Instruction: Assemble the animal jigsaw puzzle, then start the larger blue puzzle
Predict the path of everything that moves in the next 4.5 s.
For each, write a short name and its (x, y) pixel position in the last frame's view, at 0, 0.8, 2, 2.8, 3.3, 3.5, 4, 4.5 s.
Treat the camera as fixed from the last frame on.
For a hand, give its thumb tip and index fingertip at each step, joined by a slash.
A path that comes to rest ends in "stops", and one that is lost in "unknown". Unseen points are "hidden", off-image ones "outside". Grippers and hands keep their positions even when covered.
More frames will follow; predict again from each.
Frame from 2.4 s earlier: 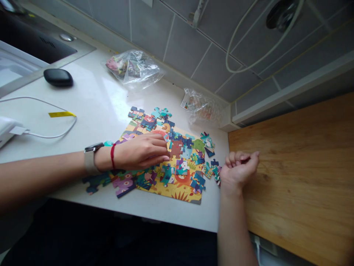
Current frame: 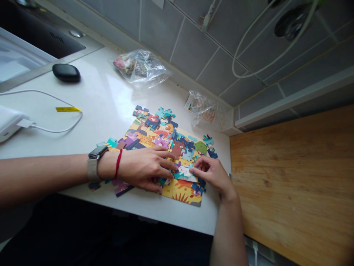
white and teal animal puzzle piece: (181, 170) (181, 172) (181, 174) (179, 178) stops
light blue and white puzzle piece: (190, 174) (188, 180) (186, 182) stops
blue lion-face puzzle piece: (153, 122) (153, 122) (153, 122) (153, 122) (153, 122) (153, 122) (153, 122) (167, 125)
left hand: (162, 191)/(173, 182) (157, 213)/(181, 191) (158, 214)/(177, 195) (161, 211)/(172, 200) (174, 170)/(179, 174) (167, 160)/(171, 161) (118, 203)/(136, 180) (170, 134)/(180, 125)
right hand: (189, 169)/(194, 169) (182, 173)/(191, 175) (194, 181)/(200, 175) (191, 167)/(196, 170) (200, 155)/(201, 161) (201, 155)/(202, 160) (201, 154)/(200, 158) (213, 153)/(208, 153)

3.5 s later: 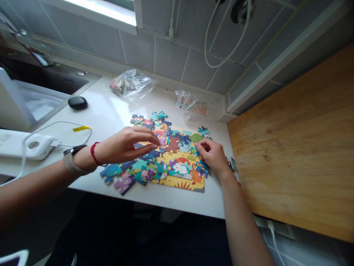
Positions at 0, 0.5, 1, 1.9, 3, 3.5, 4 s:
blue lion-face puzzle piece: (148, 124) (148, 124) (161, 124) (180, 125) (182, 132) (182, 135) (182, 136)
left hand: (156, 148)/(162, 150) (124, 190)/(137, 170) (164, 131)/(172, 122) (182, 129)/(188, 126) (181, 137)/(184, 136) (178, 141)/(183, 139) (144, 153)/(152, 144)
right hand: (194, 143)/(198, 149) (195, 143)/(196, 147) (205, 139)/(203, 141) (203, 138)/(201, 142) stops

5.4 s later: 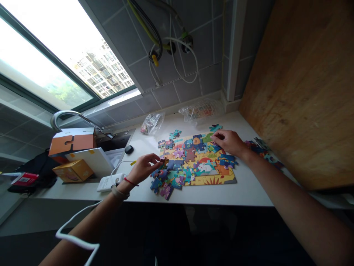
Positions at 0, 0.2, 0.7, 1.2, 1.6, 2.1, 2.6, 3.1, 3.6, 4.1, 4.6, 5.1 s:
left hand: (163, 162)/(159, 162) (162, 161)/(158, 158) (164, 197)/(168, 186) (164, 191)/(166, 188) (161, 190)/(169, 185) (186, 192)/(188, 177) (184, 201)/(185, 179) (180, 201)/(181, 182) (180, 200)/(183, 182) (180, 196)/(182, 179) (167, 178)/(171, 167) (164, 151)/(167, 138)
right hand: (211, 137)/(212, 140) (211, 137)/(212, 140) (211, 136)/(212, 139) (212, 134)/(212, 137) (211, 132)/(215, 136) (218, 140)/(220, 143) (224, 167)/(222, 162) (227, 171)/(227, 169) (226, 171)/(229, 173) (227, 171)/(230, 171) (225, 172)/(228, 174) (221, 177)/(226, 184)

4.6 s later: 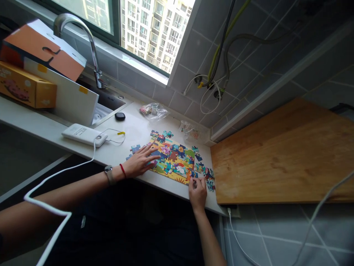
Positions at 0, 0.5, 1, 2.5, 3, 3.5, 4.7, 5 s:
dark multicolored puzzle piece: (154, 134) (155, 135) (156, 135) (178, 155) (173, 148) (166, 147) (177, 146) (175, 151)
left hand: (154, 162)/(160, 157) (155, 141)/(164, 133) (155, 139)/(165, 133) (182, 159)/(177, 159) (175, 148)/(169, 148) (168, 147)/(162, 146) (176, 144)/(173, 145) (176, 150)/(173, 152)
right hand: (192, 178)/(191, 180) (188, 180)/(187, 185) stops

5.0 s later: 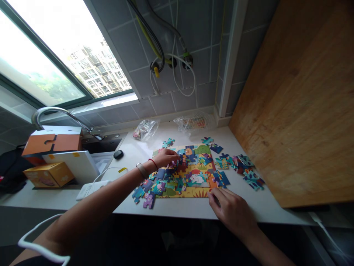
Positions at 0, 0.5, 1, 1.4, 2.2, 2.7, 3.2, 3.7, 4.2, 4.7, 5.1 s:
white and teal animal puzzle piece: (194, 178) (194, 178) (194, 178) (194, 178) (194, 178) (194, 178) (195, 181) (197, 184) (195, 188) (190, 186) (184, 184)
light blue and white puzzle piece: (203, 182) (203, 182) (203, 182) (203, 182) (203, 182) (203, 182) (203, 184) (204, 187) (201, 193) (195, 192) (192, 188)
navy and turquoise puzzle piece: (204, 160) (204, 160) (204, 160) (205, 161) (202, 162) (202, 164) (208, 168) (210, 171) stops
left hand: (180, 158)/(178, 161) (176, 158)/(174, 164) (200, 163)/(212, 156) (198, 160)/(211, 160) (198, 168)/(205, 158) (202, 171)/(200, 161) (209, 176)/(206, 164) (203, 193)/(206, 182) (190, 203)/(198, 188) (183, 203)/(191, 186) (158, 199)/(165, 189)
right hand: (211, 193)/(212, 199) (211, 192)/(211, 198) (211, 192)/(212, 199) (212, 192)/(212, 199) (212, 192)/(211, 194) (216, 188)/(211, 182) (222, 182)/(219, 183) stops

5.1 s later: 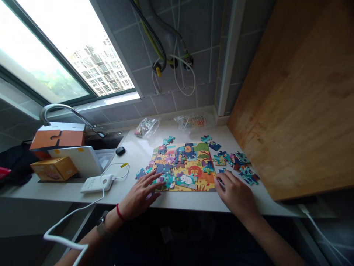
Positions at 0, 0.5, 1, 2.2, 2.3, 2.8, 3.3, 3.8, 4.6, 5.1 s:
purple animal puzzle piece: (148, 195) (148, 195) (148, 195) (148, 195) (148, 195) (148, 195) (148, 195) (144, 199) (183, 177) (174, 176)
teal patterned puzzle piece: (169, 180) (169, 180) (169, 180) (169, 180) (169, 180) (167, 182) (183, 177) (184, 180) (184, 180) hidden
blue edge puzzle piece: (139, 187) (139, 187) (137, 181) (147, 182) (149, 183) hidden hidden hidden hidden hidden
left hand: (158, 192)/(165, 183) (140, 192)/(141, 174) (140, 185)/(141, 174) (145, 183)/(154, 177) (146, 184)/(155, 178) (150, 186)/(155, 181) (149, 185)/(150, 179) (148, 185)/(148, 179) (146, 183)/(148, 183) (147, 183)/(148, 183)
right hand: (217, 178)/(216, 178) (216, 178)/(216, 179) (216, 179)/(216, 179) (178, 199)/(174, 195) (167, 203)/(161, 195) (169, 196)/(159, 187) (180, 193)/(172, 180) (144, 202)/(147, 184) (182, 174)/(188, 165) (152, 168)/(152, 162)

